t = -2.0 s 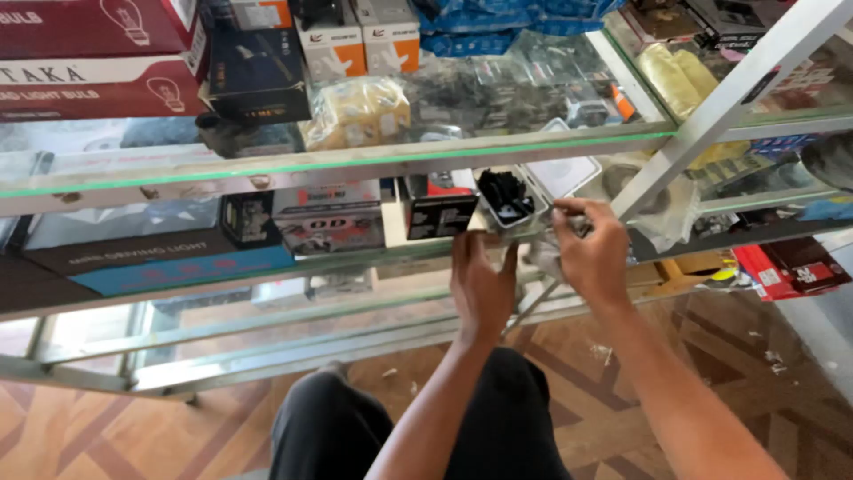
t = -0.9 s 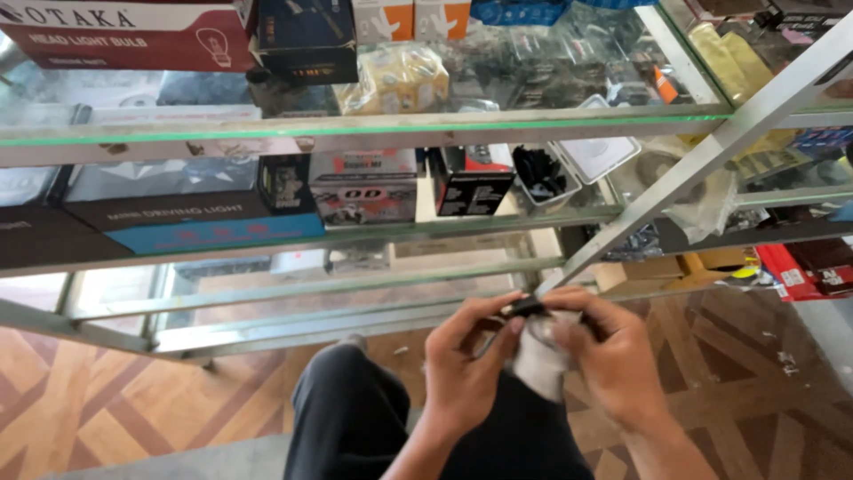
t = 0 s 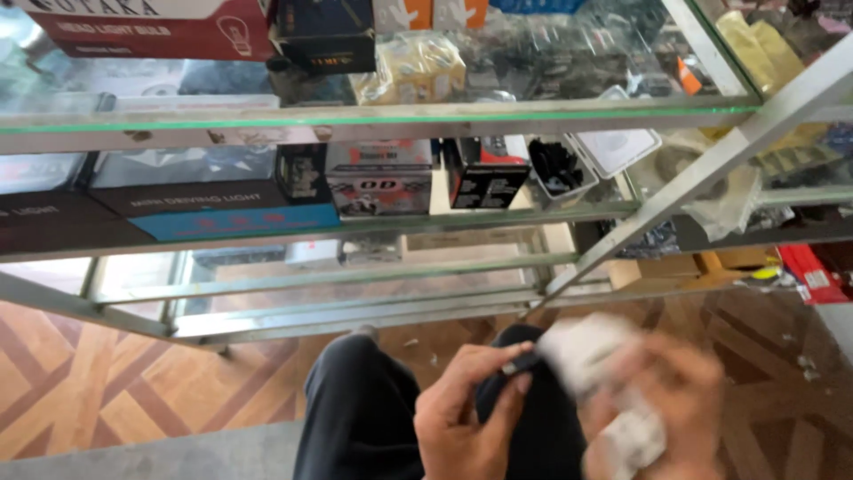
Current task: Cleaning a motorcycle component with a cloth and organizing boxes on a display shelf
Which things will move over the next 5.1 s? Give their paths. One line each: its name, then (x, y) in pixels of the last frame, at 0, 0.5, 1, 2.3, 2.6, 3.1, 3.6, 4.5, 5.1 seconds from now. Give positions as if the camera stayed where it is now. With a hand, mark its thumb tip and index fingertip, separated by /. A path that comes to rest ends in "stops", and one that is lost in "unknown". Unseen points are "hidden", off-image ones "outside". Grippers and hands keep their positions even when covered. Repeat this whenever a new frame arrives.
white cleaning cloth: (602, 380) (559, 386) (550, 395) (561, 394) (555, 403) (556, 397) (548, 391) (550, 410) (550, 389)
small black switch: (522, 363) (509, 383) hidden (498, 370) (498, 365) (509, 349) (503, 344) (508, 366) (371, 147)
left hand: (525, 384)/(523, 352) (532, 392)/(527, 362) (527, 383)/(512, 340) (513, 391)/(499, 360) (503, 381)/(497, 358) (507, 368)/(502, 345) (502, 367)/(489, 350) (514, 382)/(507, 353) (381, 166)/(395, 147)
right hand: (600, 398)/(619, 370) (557, 387)/(558, 353) (529, 396)/(540, 379) (546, 386)/(546, 363) (530, 385)/(527, 362) (531, 375)/(532, 346) (522, 371)/(522, 344) (531, 404)/(526, 366) (535, 382)/(533, 359)

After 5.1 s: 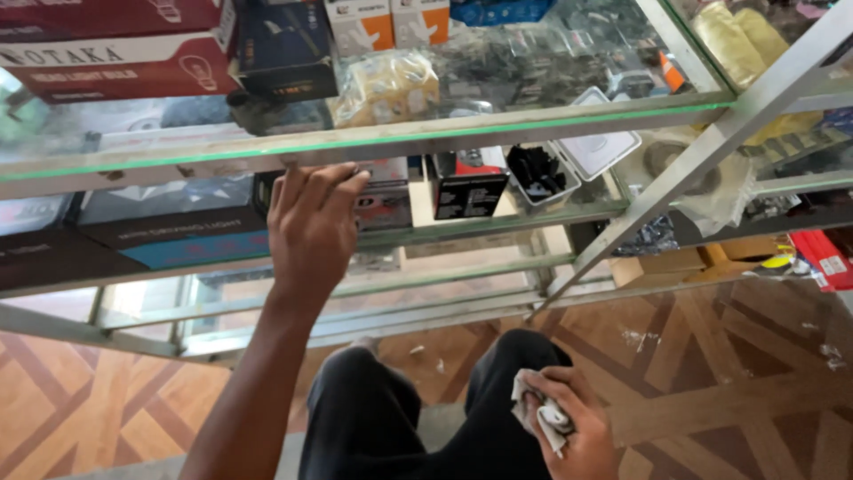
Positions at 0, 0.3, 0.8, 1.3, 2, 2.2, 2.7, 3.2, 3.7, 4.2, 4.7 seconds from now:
white cleaning cloth: (542, 411) (552, 410) (564, 411) (562, 410) (561, 408) (568, 412) (589, 422) (612, 387) (581, 397) (548, 407) (552, 418)
small black switch: hidden hidden hidden hidden hidden hidden hidden hidden (529, 360) (522, 359) (507, 355)
left hand: (355, 194)/(366, 175) (366, 186)/(364, 170) (372, 182)/(340, 170) (376, 182)/(348, 165) (504, 214)/(506, 213) (559, 186)/(561, 177) (555, 172)/(558, 166) (588, 362)/(591, 345) (527, 383)/(520, 348) (521, 387)/(517, 355) (497, 368)/(507, 341)
right hand: (528, 403)/(524, 379) (539, 402)/(537, 380) (548, 403)/(545, 380) (547, 403)/(546, 379) (550, 402)/(546, 377) (554, 405)/(553, 383) (574, 412)/(575, 392) (595, 378)/(598, 347) (569, 385)/(571, 360) (536, 401)/(528, 369) (542, 399)/(530, 375)

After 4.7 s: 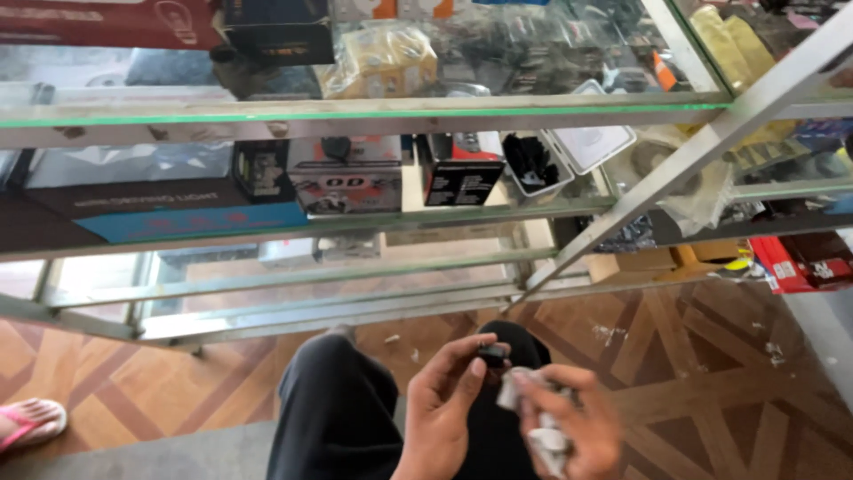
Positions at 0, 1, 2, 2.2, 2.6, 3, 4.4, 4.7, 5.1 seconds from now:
white cleaning cloth: (536, 419) (520, 393) (482, 386) (505, 375) (503, 386) (497, 383) (517, 395) (515, 403) (542, 422)
small black switch: (492, 355) (473, 349) (439, 341) (442, 352) (453, 360) (455, 352) hidden hidden hidden
left hand: (481, 369)/(491, 340) (468, 368)/(467, 330) (448, 361)/(445, 327) (443, 367)/(444, 339) (457, 377)/(448, 355) (456, 374)/(444, 352) unknown
right hand: (525, 399)/(515, 375) (504, 388)/(498, 360) (471, 375)/(463, 354) (498, 363)/(495, 344) (490, 368)/(486, 347) (490, 365)/(484, 346) (509, 386)/(502, 367) (507, 394)/(499, 376) (537, 415)/(531, 396)

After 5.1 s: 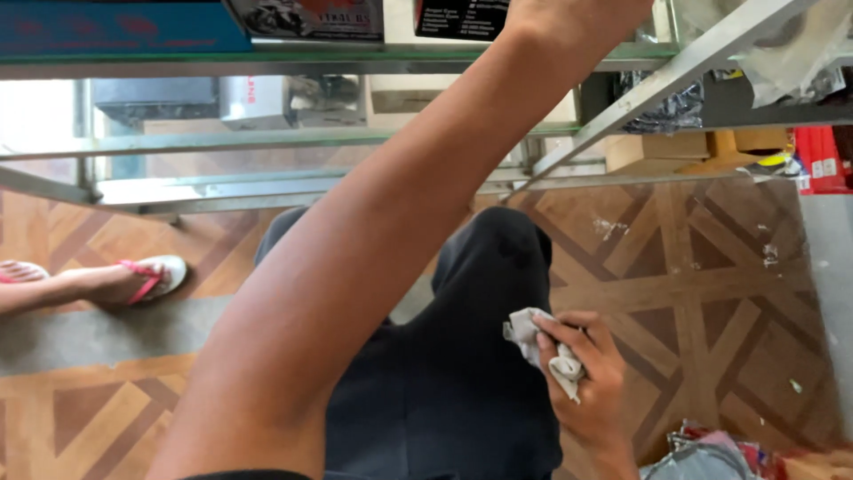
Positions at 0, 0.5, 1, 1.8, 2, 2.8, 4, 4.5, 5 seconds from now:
white cleaning cloth: (545, 349) (571, 316) (497, 280) (461, 311) (510, 298) (538, 283) (483, 316) (500, 307) (487, 313)
small black switch: hidden (533, 204) (460, 264) (445, 273) (441, 276) (459, 281) (456, 268) (473, 274) (470, 275)
right hand: (539, 340)/(537, 320) (565, 309)/(575, 278) (491, 269)/(489, 245) (454, 300)/(448, 271) (494, 284)/(497, 258) (525, 268)/(527, 238) (469, 306)/(467, 282) (480, 292)/(477, 265) (479, 303)/(461, 266)

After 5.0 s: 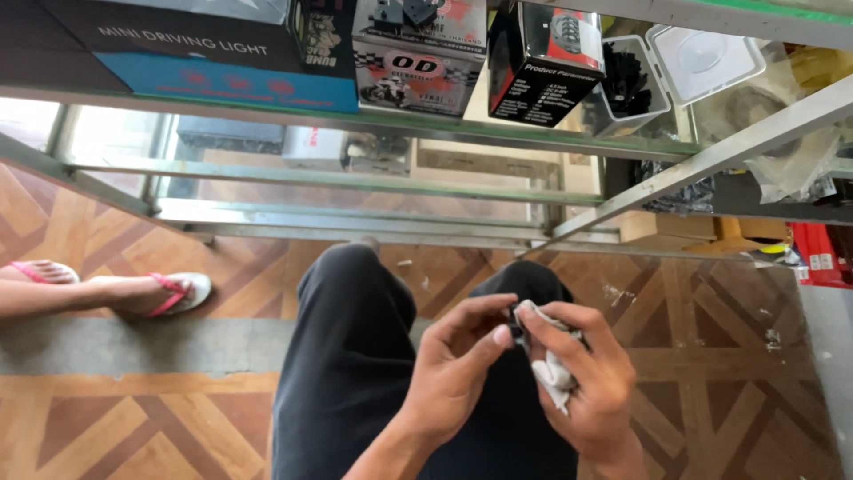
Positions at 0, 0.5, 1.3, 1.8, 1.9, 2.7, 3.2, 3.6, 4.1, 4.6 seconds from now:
white cleaning cloth: (548, 355) (561, 349) (553, 340) (549, 368) (553, 369) (577, 402) (591, 407) (610, 385) (559, 352) (547, 350)
small black switch: (514, 321) (514, 334) (464, 241) (468, 18) (474, 15) (459, 27) stops
small black switch: hidden hidden hidden hidden hidden hidden hidden (643, 227) (528, 317) (508, 318)
left hand: (504, 339)/(511, 303) (500, 346)/(509, 309) (459, 262)/(457, 223) (467, 46)/(480, 3) (466, 45)/(477, 2) (648, 103)/(638, 102) (665, 82)/(665, 77) (647, 237)/(644, 218) (522, 331)/(515, 320) (504, 333)/(509, 294)
right hand: (537, 346)/(528, 312) (551, 343)/(540, 307) (545, 337)/(534, 303) (543, 366)/(532, 334) (543, 364)/(534, 334) (572, 388)/(566, 365) (583, 392)/(579, 370) (609, 376)/(609, 346) (540, 337)/(542, 309) (535, 339)/(532, 305)

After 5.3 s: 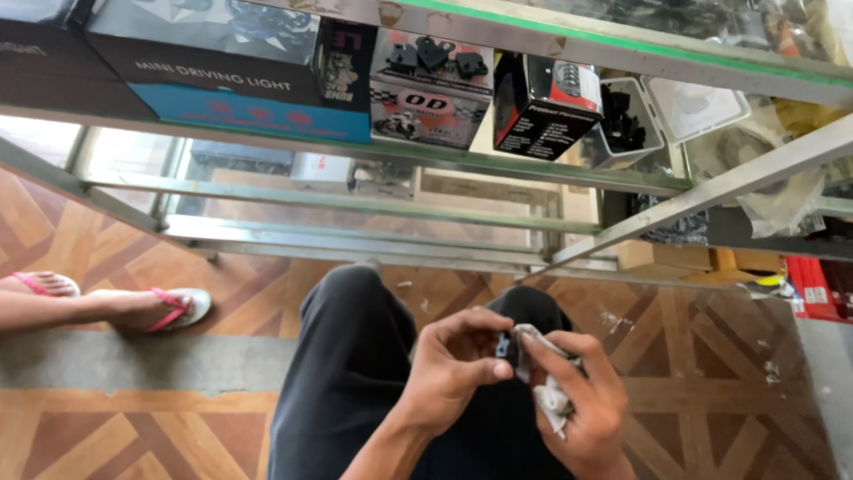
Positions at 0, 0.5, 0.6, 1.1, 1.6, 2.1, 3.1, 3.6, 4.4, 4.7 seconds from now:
white cleaning cloth: (542, 377) (551, 395) (538, 400) (562, 380) (576, 389) (539, 372) (535, 369) (557, 366) (542, 357) (564, 348)
small black switch: (505, 345) (508, 345) (505, 346) (510, 353) (516, 338) (512, 332) (506, 326) (505, 315) (512, 320) (523, 320)
left hand: (511, 374)/(510, 327) (510, 373)/(509, 328) (512, 374)/(509, 333) (511, 368)/(499, 348) (516, 355)/(516, 329) (511, 347)/(516, 321) (509, 350)/(509, 315) (497, 340)/(496, 319) (505, 330)/(504, 313) (508, 329)/(515, 314)
right hand: (532, 374)/(530, 339) (542, 375)/(540, 349) (522, 378)/(521, 350) (555, 365)/(551, 337) (566, 375)/(560, 343) (528, 361)/(526, 338) (525, 358)/(520, 330) (544, 356)/(548, 327) (524, 349)/(529, 317) (547, 336)/(560, 310)

